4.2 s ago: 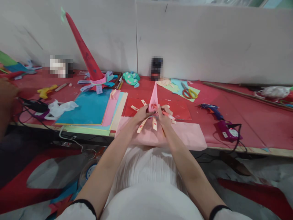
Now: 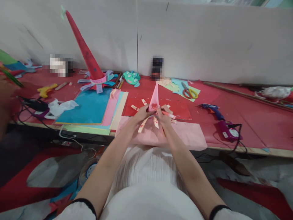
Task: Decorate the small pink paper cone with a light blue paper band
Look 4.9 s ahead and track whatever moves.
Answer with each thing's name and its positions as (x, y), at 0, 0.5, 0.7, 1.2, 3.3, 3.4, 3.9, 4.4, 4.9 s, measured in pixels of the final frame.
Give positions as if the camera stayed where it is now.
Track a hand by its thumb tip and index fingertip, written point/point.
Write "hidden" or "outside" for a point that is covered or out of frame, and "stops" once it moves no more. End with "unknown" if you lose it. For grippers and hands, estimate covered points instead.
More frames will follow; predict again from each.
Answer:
right hand: (158, 106)/(160, 112) (159, 105)/(161, 112) (159, 105)/(162, 113) (160, 105)/(162, 112) (159, 106)/(161, 112) (161, 105)/(162, 111) (170, 103)/(170, 102) (161, 105)/(162, 111) (160, 105)/(161, 112)

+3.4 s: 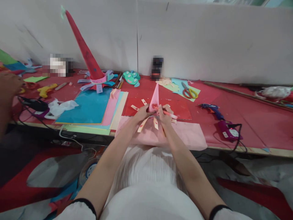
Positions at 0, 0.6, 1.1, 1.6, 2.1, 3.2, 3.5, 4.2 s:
right hand: (161, 105)/(162, 111) (170, 103)/(170, 101) (161, 105)/(162, 111) (160, 105)/(162, 112) (160, 105)/(161, 112) (160, 105)/(161, 112) (159, 106)/(161, 112) (157, 106)/(160, 112)

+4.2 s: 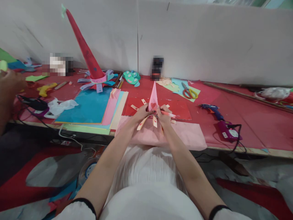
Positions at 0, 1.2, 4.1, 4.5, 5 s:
pink marker with red tip: (168, 114) (170, 114) (158, 111) stops
left hand: (156, 111)/(155, 108) (156, 111)/(153, 109) (148, 108)/(148, 99) stops
right hand: (157, 106)/(160, 112) (160, 105)/(162, 112) (154, 108)/(156, 105) (153, 109)/(155, 107) (155, 109)/(155, 108)

